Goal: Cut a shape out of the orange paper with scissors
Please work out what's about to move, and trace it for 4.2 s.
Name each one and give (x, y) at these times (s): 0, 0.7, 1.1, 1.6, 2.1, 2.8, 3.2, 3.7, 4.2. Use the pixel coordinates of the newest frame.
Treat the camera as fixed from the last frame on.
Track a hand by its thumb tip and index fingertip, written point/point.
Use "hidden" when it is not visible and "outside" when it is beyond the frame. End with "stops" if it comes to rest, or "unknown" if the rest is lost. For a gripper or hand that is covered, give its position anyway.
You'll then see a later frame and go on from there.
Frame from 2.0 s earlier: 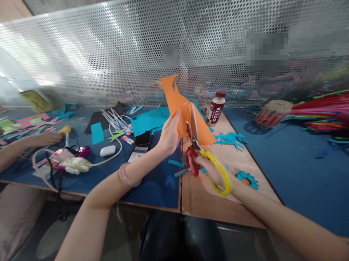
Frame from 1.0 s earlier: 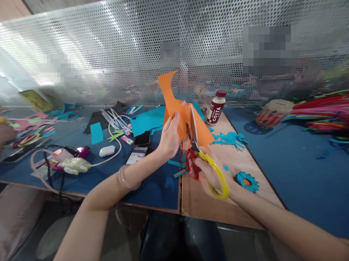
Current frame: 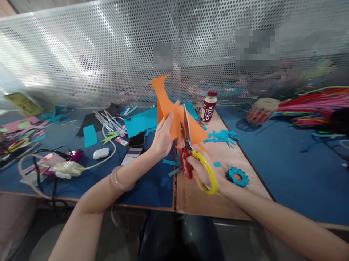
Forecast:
left hand: (175, 111)/(182, 104) (186, 122)/(186, 119) (190, 126)/(188, 123) (189, 127)/(186, 136) (192, 126)/(185, 140) (177, 113)/(178, 121) (177, 114)/(180, 119) stops

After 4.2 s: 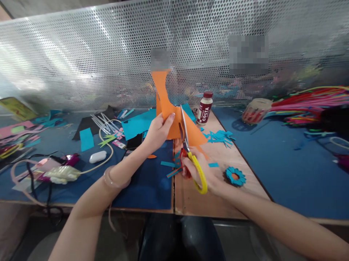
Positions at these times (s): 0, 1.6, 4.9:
orange paper sheet: (172, 115) (164, 114) (173, 129)
left hand: (174, 114)/(176, 119) (160, 107)/(162, 113) (169, 119)/(171, 121)
right hand: (181, 158)/(184, 160) (188, 150)/(195, 168) unknown

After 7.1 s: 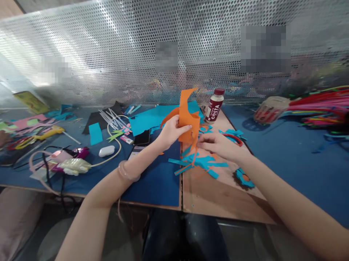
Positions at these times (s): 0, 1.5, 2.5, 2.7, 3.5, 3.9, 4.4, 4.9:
orange paper sheet: (187, 120) (173, 119) (176, 121) (182, 119) (185, 118) (179, 104) (170, 88) (179, 88)
red and yellow handled scissors: (222, 135) (211, 137) (213, 117) (205, 119) (204, 118) (201, 129) (197, 143) (199, 139)
left hand: (193, 126)/(190, 119) (170, 120)/(166, 113) (174, 119)/(171, 111) (193, 131)/(192, 126) (201, 139)/(206, 135) (186, 104)/(188, 99) (175, 74)/(172, 71) (189, 77)/(186, 74)
right hand: (197, 144)/(199, 148) (216, 143)/(215, 140) (211, 127)/(216, 124) (203, 134)/(208, 127) (200, 138)/(208, 124) unknown

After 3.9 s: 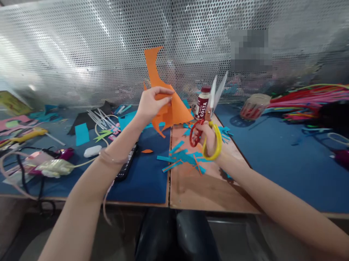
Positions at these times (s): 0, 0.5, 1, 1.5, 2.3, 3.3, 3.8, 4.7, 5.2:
orange paper sheet: (165, 100) (154, 83) (162, 83) (170, 91) (171, 89) (169, 91) stops
red and yellow handled scissors: (186, 124) (182, 138) (185, 134) (187, 136) (187, 135) (188, 134) stops
left hand: (171, 100)/(173, 95) (158, 68)/(155, 66) (170, 71)/(168, 69) (177, 81)/(179, 76) (177, 80)/(179, 74) (172, 79)/(174, 70) (173, 81)/(176, 72) (176, 80)/(177, 73) (177, 81)/(176, 74)

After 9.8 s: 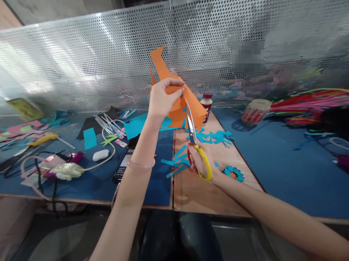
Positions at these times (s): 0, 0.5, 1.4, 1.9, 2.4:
orange paper sheet: (178, 101) (177, 100) (171, 100) hidden hidden
red and yellow handled scissors: hidden (193, 140) (196, 138) (205, 131) (212, 118)
left hand: (183, 90)/(184, 85) (182, 90)/(183, 85) (173, 85)/(176, 86) unknown

